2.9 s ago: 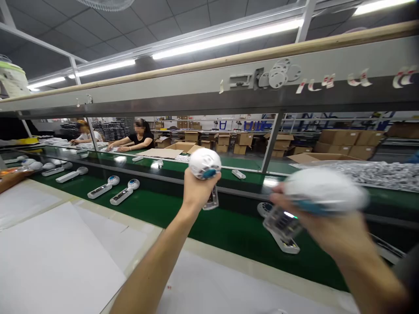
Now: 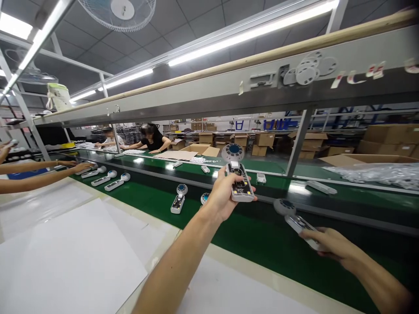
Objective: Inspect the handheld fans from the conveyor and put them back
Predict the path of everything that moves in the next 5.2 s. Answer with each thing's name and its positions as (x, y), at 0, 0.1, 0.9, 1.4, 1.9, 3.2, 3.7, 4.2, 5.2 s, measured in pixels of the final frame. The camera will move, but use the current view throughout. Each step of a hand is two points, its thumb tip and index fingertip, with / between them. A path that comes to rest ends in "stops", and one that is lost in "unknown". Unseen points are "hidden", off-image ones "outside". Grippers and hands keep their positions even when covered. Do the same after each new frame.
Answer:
white handheld fan: (238, 174) (238, 173) (293, 170) hidden hidden hidden (223, 185) hidden (233, 221)
white handheld fan: (299, 224) (297, 207) (336, 187) (381, 194) hidden hidden (367, 241) (338, 235) (302, 249)
left hand: (242, 179)/(236, 165) (242, 179)/(235, 164) (262, 190)/(244, 153) (275, 198)/(257, 160) (275, 200)/(258, 162) (273, 182)/(258, 173) (226, 163)/(217, 166) (245, 190)/(239, 187) (238, 209)/(232, 210)
right hand: (297, 223)/(305, 224) (294, 218)/(298, 218) (302, 203)/(301, 176) (313, 208)/(312, 169) (317, 212)/(313, 170) (344, 198)/(335, 189) unknown

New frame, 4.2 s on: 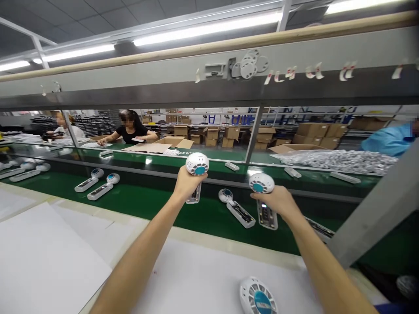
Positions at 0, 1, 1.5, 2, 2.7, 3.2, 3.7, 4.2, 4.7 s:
white handheld fan: (195, 177) (184, 200) (92, 184) stops
white handheld fan: (264, 201) (241, 215) stops
white handheld fan: (236, 208) (236, 208) (205, 199) (203, 166) (225, 163) (224, 164) (219, 162) stops
white handheld fan: (318, 229) (274, 213) (265, 217) (274, 178) hidden (291, 167) (295, 170) (289, 173) (285, 172)
left hand: (207, 175)/(203, 173) (205, 194)/(200, 196) (213, 203)/(202, 195) (206, 170)/(201, 165) (232, 184)/(219, 149) (229, 186)/(221, 149) (229, 183)/(215, 150) stops
right hand: (252, 194)/(261, 195) (267, 217)/(274, 214) (255, 216)/(262, 215) (260, 182)/(254, 175) (256, 187)/(260, 149) (256, 188)/(257, 150) (259, 186)/(258, 152) (258, 193)/(256, 152) (257, 189)/(254, 154)

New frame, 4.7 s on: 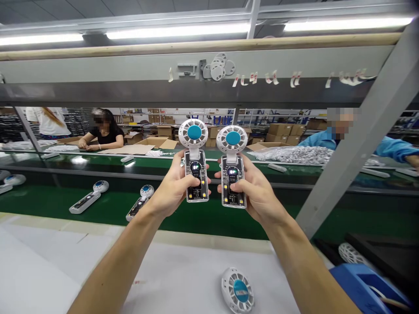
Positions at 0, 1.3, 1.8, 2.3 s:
white handheld fan: (196, 162) (184, 170) (152, 172) hidden
white handheld fan: (232, 167) hidden hidden (231, 180)
left hand: (204, 180)/(193, 151) (200, 168)/(190, 161) (167, 154)/(162, 159) unknown

